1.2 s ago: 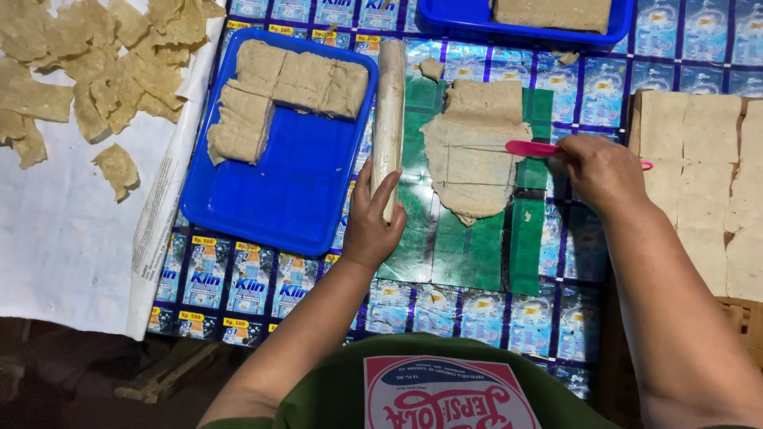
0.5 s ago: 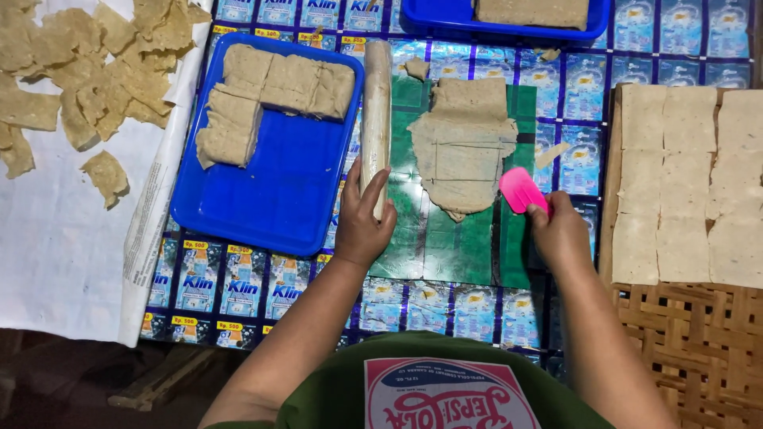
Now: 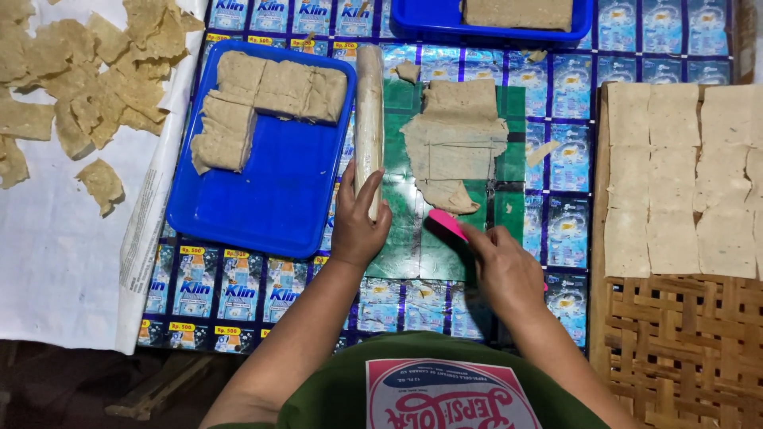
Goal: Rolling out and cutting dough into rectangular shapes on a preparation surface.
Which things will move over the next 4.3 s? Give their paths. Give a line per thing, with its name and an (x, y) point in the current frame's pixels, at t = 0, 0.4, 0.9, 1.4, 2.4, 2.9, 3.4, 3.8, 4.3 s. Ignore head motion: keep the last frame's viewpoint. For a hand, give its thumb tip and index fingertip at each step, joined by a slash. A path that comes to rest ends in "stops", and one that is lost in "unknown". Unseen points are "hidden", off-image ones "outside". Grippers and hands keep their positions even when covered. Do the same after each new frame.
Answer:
pink plastic spatula: (455, 228) (473, 181) (458, 172) (447, 181) (523, 155) (527, 187) (499, 162) (507, 172) (504, 171)
thin cut dough rectangle: (459, 162) (459, 162) (459, 162) (459, 162) (459, 162) (459, 162) (471, 151) (457, 157) (447, 154)
left hand: (384, 200)/(384, 169) (385, 200)/(384, 170) (384, 200)/(385, 170) (385, 200)/(385, 169) (386, 197)/(385, 166) (403, 188)/(410, 161) (474, 175)/(464, 158) (450, 149)/(444, 141) (448, 139)/(430, 126)
right hand: (477, 251)/(464, 232) (486, 189)/(492, 187) (474, 174)/(481, 175) (462, 192)/(465, 193) (517, 171)/(517, 159) (527, 207)/(532, 185) (498, 177)/(501, 164) (505, 198)/(516, 171) (490, 196)/(497, 174)

